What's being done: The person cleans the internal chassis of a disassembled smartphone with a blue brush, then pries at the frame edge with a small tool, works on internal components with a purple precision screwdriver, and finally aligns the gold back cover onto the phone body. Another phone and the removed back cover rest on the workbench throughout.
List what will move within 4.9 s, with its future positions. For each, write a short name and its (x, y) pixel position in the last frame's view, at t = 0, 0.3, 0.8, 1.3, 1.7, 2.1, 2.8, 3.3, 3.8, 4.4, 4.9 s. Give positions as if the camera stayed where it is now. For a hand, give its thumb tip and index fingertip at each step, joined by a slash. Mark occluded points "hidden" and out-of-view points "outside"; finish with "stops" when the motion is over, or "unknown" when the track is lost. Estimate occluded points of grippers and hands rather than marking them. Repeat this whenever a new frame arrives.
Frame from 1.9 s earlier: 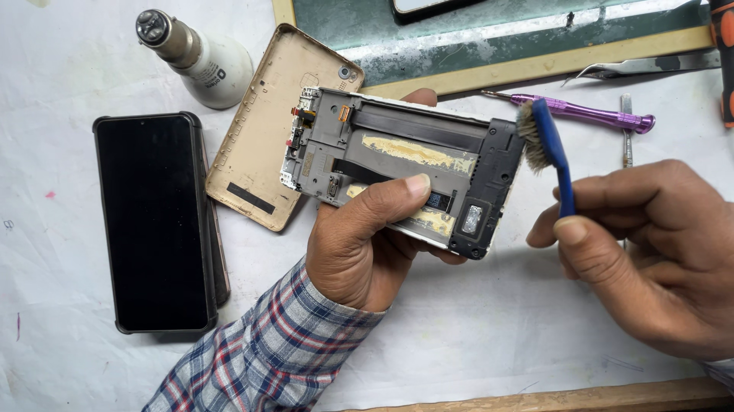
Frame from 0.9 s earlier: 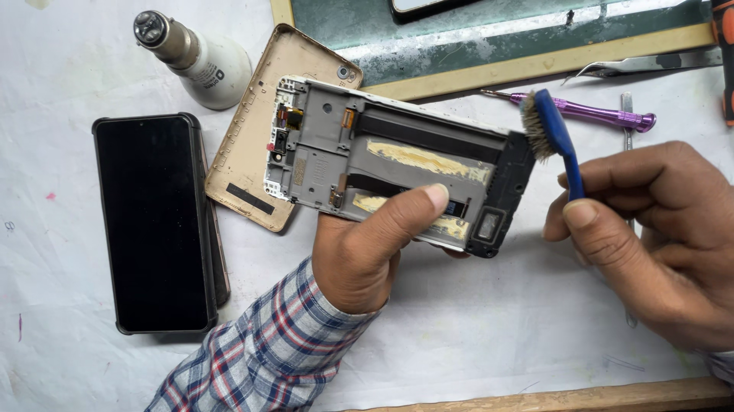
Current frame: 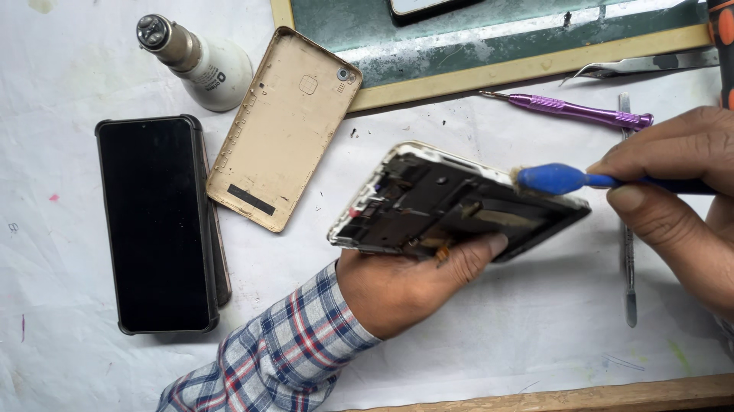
disassembled white smartphone chassis: (456, 208) (492, 246) (489, 272) (468, 271) (472, 291) (482, 306) (481, 287) (468, 270) (463, 260) (474, 267) (472, 270)
blue toothbrush: (625, 181) (628, 190) (613, 178) (607, 169) (597, 189) (579, 207) (607, 165) (642, 141) (691, 109) (603, 167) (565, 235)
left hand: (492, 254)/(500, 226) (519, 305)/(529, 252) (485, 332)/(554, 250) (476, 322)/(524, 261) (484, 325)/(520, 273) (497, 360)/(517, 332) (472, 211)/(541, 265) (475, 194)/(520, 256) (471, 177)/(506, 240) (488, 188)/(496, 251) (493, 192)/(488, 269)
right hand: (614, 190)/(612, 166) (617, 193)/(613, 170) (610, 184)/(603, 165) (614, 178)/(614, 152) (601, 192)/(595, 174) (588, 210)/(576, 192) (612, 169)/(610, 145) (644, 144)/(635, 129) (679, 103)/(663, 95) (632, 153)/(616, 139) (610, 242)/(580, 201)

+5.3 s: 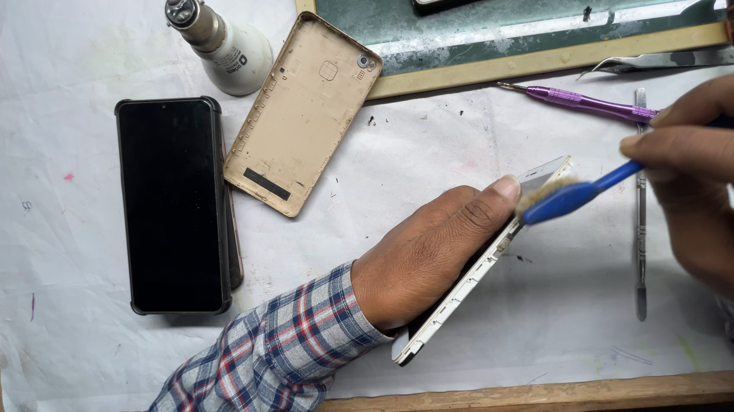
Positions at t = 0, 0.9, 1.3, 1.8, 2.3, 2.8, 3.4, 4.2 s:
disassembled white smartphone chassis: (484, 260) (470, 244) (473, 247) (480, 256) (492, 287) (486, 294) stops
blue toothbrush: (622, 173) (605, 123) (606, 129) (626, 137) stops
left hand: (501, 183)/(500, 254) (485, 160)/(513, 225) (492, 164)/(517, 231) (506, 187)/(514, 253) (528, 227)/(525, 275) (530, 247)/(523, 270) stops
right hand: (649, 161)/(635, 149) (611, 128)/(614, 112) (605, 142)/(611, 120) (580, 229)/(617, 138) (565, 252)/(588, 189) (575, 252)/(598, 209) (592, 254)/(598, 231) (583, 249)/(608, 201)

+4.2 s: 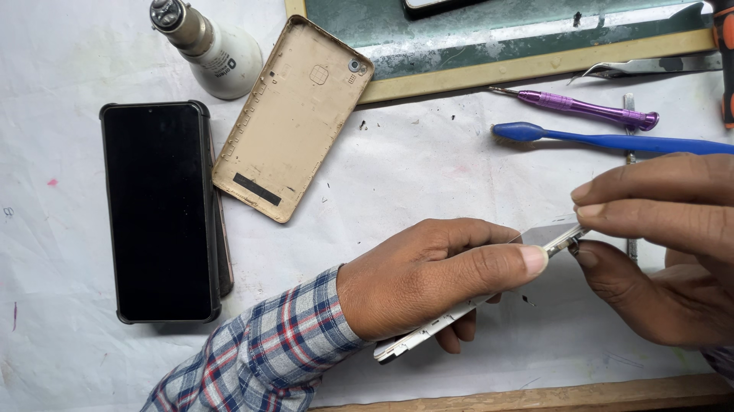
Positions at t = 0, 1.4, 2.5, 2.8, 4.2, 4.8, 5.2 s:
disassembled white smartphone chassis: (484, 298) (514, 322) (516, 326) (514, 308) (516, 282) stops
left hand: (524, 247)/(517, 273) (513, 270)/(523, 280) (507, 261)/(520, 292) (495, 276)/(532, 267) (493, 266)/(534, 269) (495, 258)/(535, 260) (497, 268)/(536, 263)
right hand: (574, 252)/(598, 205) (580, 244)/(569, 229) (582, 246)/(572, 234) (599, 231)/(581, 217) (603, 230)/(594, 207) (607, 221)/(602, 202) (612, 230)/(603, 205)

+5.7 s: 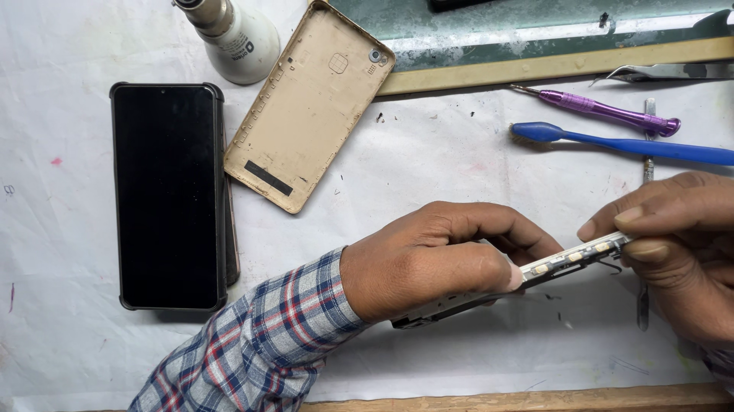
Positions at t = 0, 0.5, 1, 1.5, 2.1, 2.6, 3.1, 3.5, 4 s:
disassembled white smartphone chassis: (518, 280) (517, 283) (515, 287) (504, 289) (500, 293) (526, 279) (517, 219) (543, 207) (506, 191)
left hand: (503, 274)/(553, 264) (502, 278)/(551, 263) (502, 291)/(551, 265) (493, 272)/(546, 259) (492, 271)/(544, 267) (499, 281)/(546, 248) (418, 143)/(488, 139) (461, 163)/(502, 175) (489, 251)/(502, 116)
right hand: (635, 236)/(629, 207) (630, 239)/(626, 210) (627, 244)/(616, 216) (613, 230)/(607, 206) (610, 235)/(603, 211) (651, 228)/(641, 205) (659, 225)/(681, 198) (682, 193)/(671, 166) (626, 145)/(612, 143)

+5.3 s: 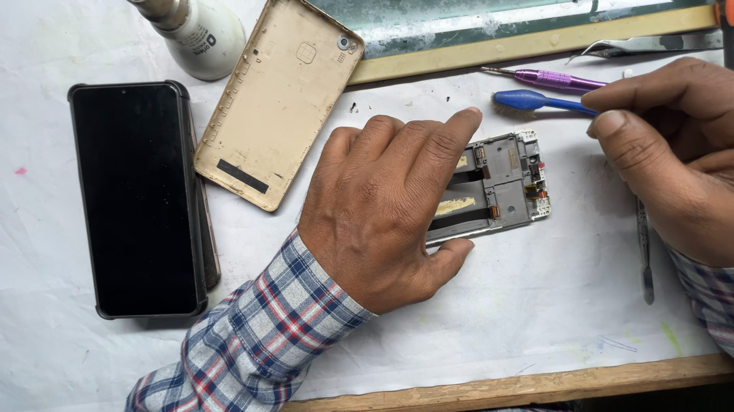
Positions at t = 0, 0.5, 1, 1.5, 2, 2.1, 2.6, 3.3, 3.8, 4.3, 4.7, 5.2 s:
disassembled white smartphone chassis: (461, 190) (458, 199) (479, 199) (468, 206) (458, 204) (451, 205) (452, 208) (452, 208) (452, 208) (452, 208) (461, 211) (467, 210)
left hand: (462, 243)/(467, 109) (489, 230)/(430, 129) (424, 229)/(447, 176) (400, 203)/(427, 119) (374, 189)/(391, 91) (376, 185)/(388, 97) (408, 182)/(415, 99) (411, 135)/(404, 92) (407, 176)/(433, 107) (407, 221)/(462, 138) (426, 225)/(465, 135) (403, 196)/(446, 115)
right hand: (608, 118)/(601, 106) (566, 166)/(567, 128) (556, 192)/(554, 134) (491, 283)/(504, 160) (525, 253)/(512, 147) (519, 253)/(506, 153) (594, 157)/(594, 115) (551, 215)/(501, 221) (536, 232)/(481, 223) (531, 235)/(479, 223) (532, 235)/(477, 223) (527, 241)/(472, 222)

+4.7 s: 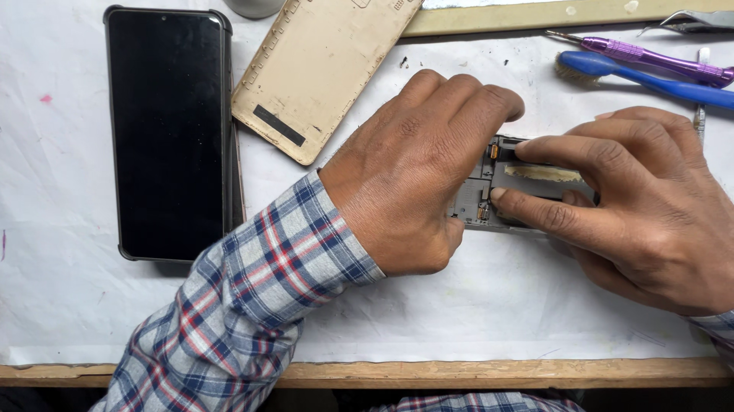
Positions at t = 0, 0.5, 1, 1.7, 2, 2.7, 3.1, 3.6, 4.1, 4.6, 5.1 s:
left hand: (453, 202)/(511, 109) (434, 169)/(492, 85) (422, 137)/(481, 70) (451, 143)/(475, 85) (442, 141)/(466, 85) (430, 159)/(456, 125) (458, 159)/(454, 149) (457, 162)/(457, 160) (454, 166)/(453, 160) (451, 162)/(439, 156) (429, 150)/(427, 145)
right hand: (557, 225)/(503, 207) (551, 231)/(499, 205) (547, 241)/(508, 210) stops

